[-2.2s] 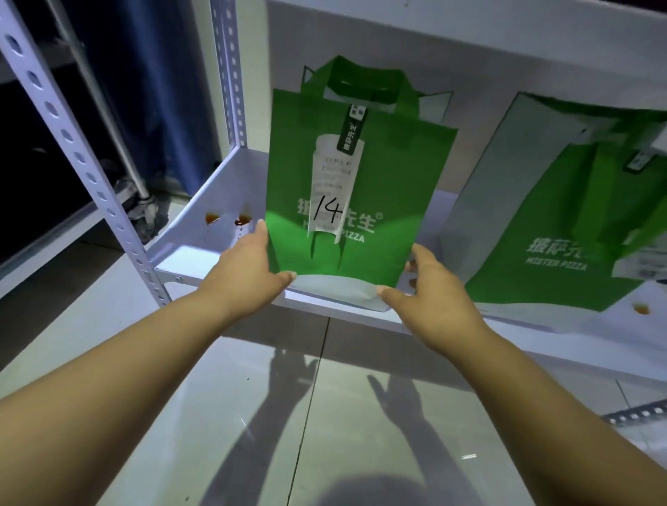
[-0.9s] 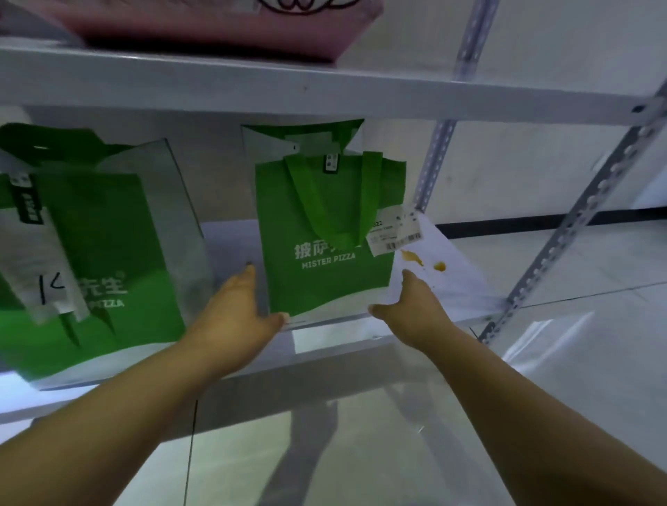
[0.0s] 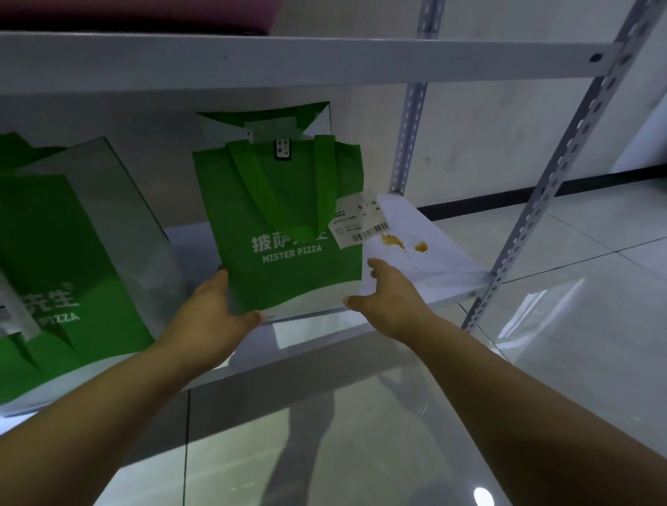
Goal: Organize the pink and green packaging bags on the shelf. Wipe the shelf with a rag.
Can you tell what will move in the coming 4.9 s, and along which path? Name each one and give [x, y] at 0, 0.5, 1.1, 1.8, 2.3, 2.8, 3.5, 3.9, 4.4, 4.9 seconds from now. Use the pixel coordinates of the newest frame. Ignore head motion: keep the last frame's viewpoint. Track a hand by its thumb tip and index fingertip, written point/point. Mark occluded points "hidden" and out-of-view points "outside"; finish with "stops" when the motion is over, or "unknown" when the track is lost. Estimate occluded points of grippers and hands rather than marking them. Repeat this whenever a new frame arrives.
green pizza bag with barcode label: [283, 217] [308, 218] stops
left hand: [264, 307]/[249, 260] [262, 308]/[254, 285] outside unknown
right hand: [344, 294]/[359, 262] [363, 271]/[368, 258] outside unknown

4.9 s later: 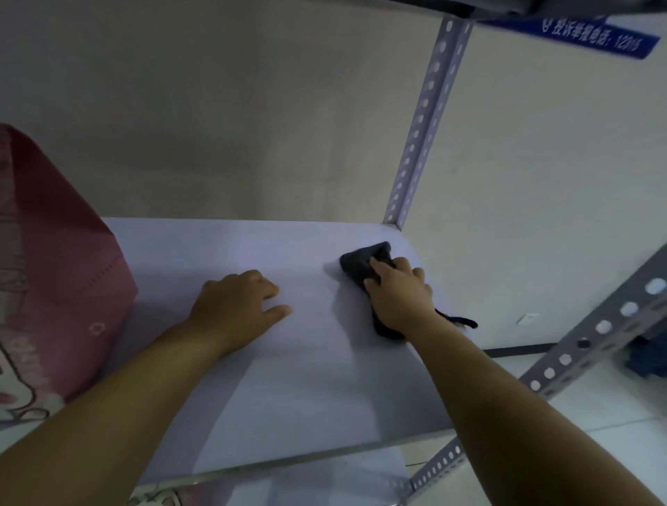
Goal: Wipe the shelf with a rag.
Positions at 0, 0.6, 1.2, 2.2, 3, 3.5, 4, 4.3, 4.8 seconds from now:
dark gray rag: [375, 280] [400, 302] [370, 354] hidden hidden hidden hidden hidden hidden
left hand: [290, 304]/[278, 285] [271, 331]/[262, 320] [263, 386]/[255, 375] unknown
right hand: [370, 276]/[373, 257] [393, 304]/[404, 282] [361, 358]/[364, 321] unknown

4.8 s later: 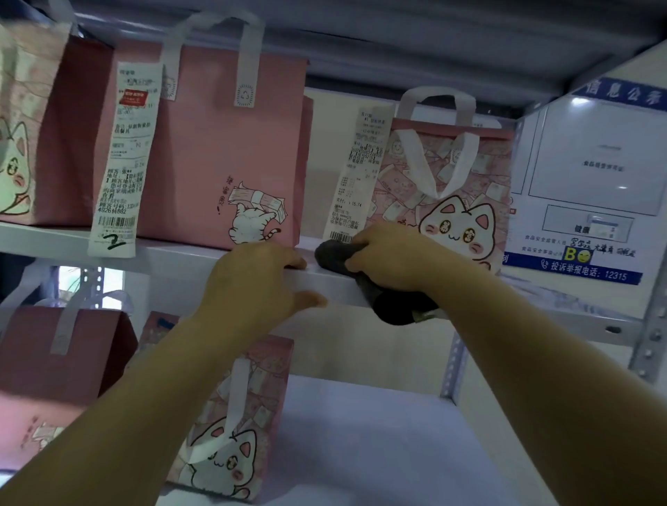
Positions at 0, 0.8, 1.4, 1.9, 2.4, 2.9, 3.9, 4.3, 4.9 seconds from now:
dark gray rag: [365, 276] [402, 284] [609, 284] [578, 297] [542, 287] [536, 274] [525, 274] [535, 279] [569, 290]
left hand: [333, 297]/[307, 256] [332, 293]/[305, 260] [468, 305]/[443, 276] [521, 312]/[483, 287] [523, 313]/[467, 295] [518, 314]/[466, 295] [517, 311]/[465, 296] [519, 311]/[467, 295] [519, 306]/[470, 292]
right hand: [348, 260]/[353, 266] [388, 266]/[386, 273] [599, 270]/[601, 249] [569, 284]/[558, 273] [539, 283]/[545, 282] [547, 284]/[519, 281] [530, 282]/[512, 274] [548, 283]/[524, 282] [562, 290]/[572, 295]

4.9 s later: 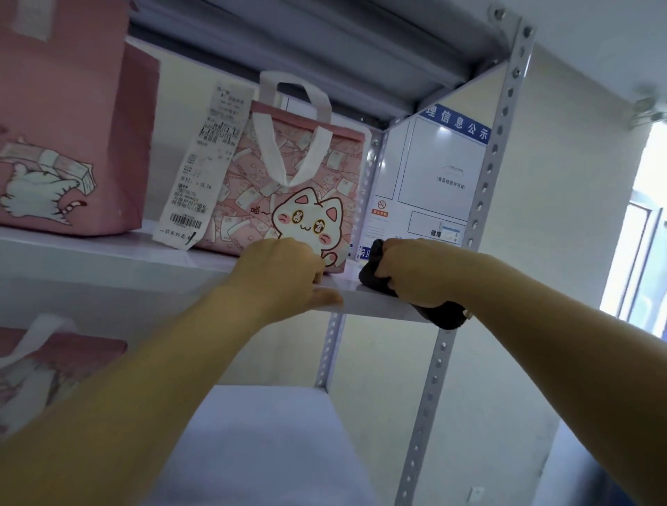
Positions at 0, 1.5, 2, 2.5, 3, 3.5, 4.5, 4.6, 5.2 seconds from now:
dark gray rag: [391, 276] outside outside outside outside outside outside outside outside
left hand: [348, 292]/[312, 279] outside outside outside outside outside outside outside outside
right hand: [385, 277]/[393, 281] outside outside outside outside outside outside outside outside

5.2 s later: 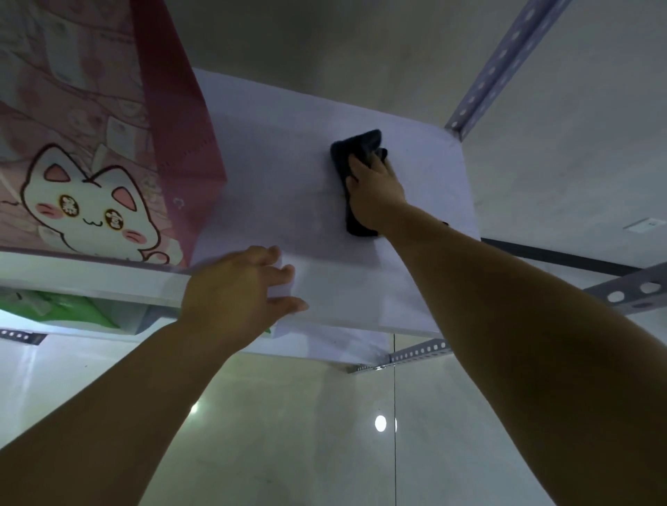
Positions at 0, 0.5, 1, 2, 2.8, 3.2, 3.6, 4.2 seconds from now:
dark gray rag: [359, 172] [357, 186] [342, 207] [387, 276] [376, 433] [361, 423] [344, 349] [350, 335]
left hand: [306, 303]/[295, 267] [305, 298]/[294, 262] [259, 315]/[259, 305] [268, 324]/[264, 293] [286, 478]/[276, 445] [292, 460]/[283, 442] [303, 375]/[299, 360] [302, 356]/[299, 344]
right hand: [349, 173]/[351, 152] [352, 192]/[344, 168] [340, 213]/[329, 188] [382, 287]/[378, 253] [382, 443]/[365, 415] [366, 434]/[355, 405] [346, 357]/[351, 328] [351, 344]/[350, 329]

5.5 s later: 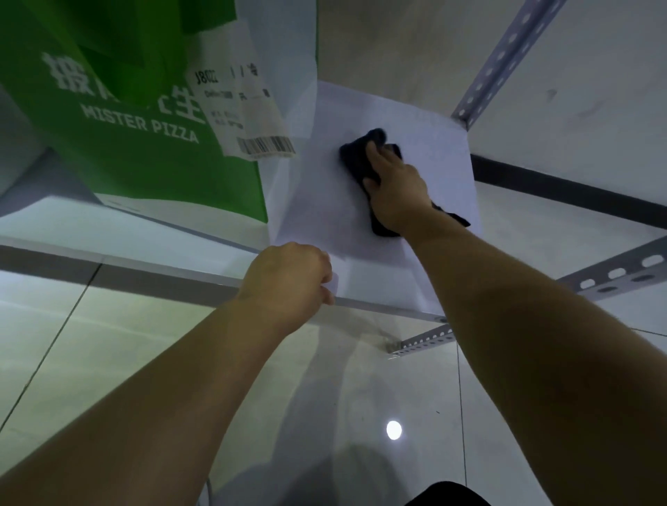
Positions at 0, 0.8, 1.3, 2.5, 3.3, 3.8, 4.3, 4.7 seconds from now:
dark gray rag: [372, 172] [423, 206] [438, 236] [389, 304] [71, 280] outside outside outside
left hand: [333, 287]/[326, 276] [325, 284]/[322, 259] [316, 286]/[319, 266] [268, 354]/[264, 317] outside outside outside outside
right hand: [368, 176]/[371, 139] [419, 212]/[429, 176] [428, 245]/[442, 205] [400, 310]/[383, 257] [89, 289]/[34, 198] outside outside outside

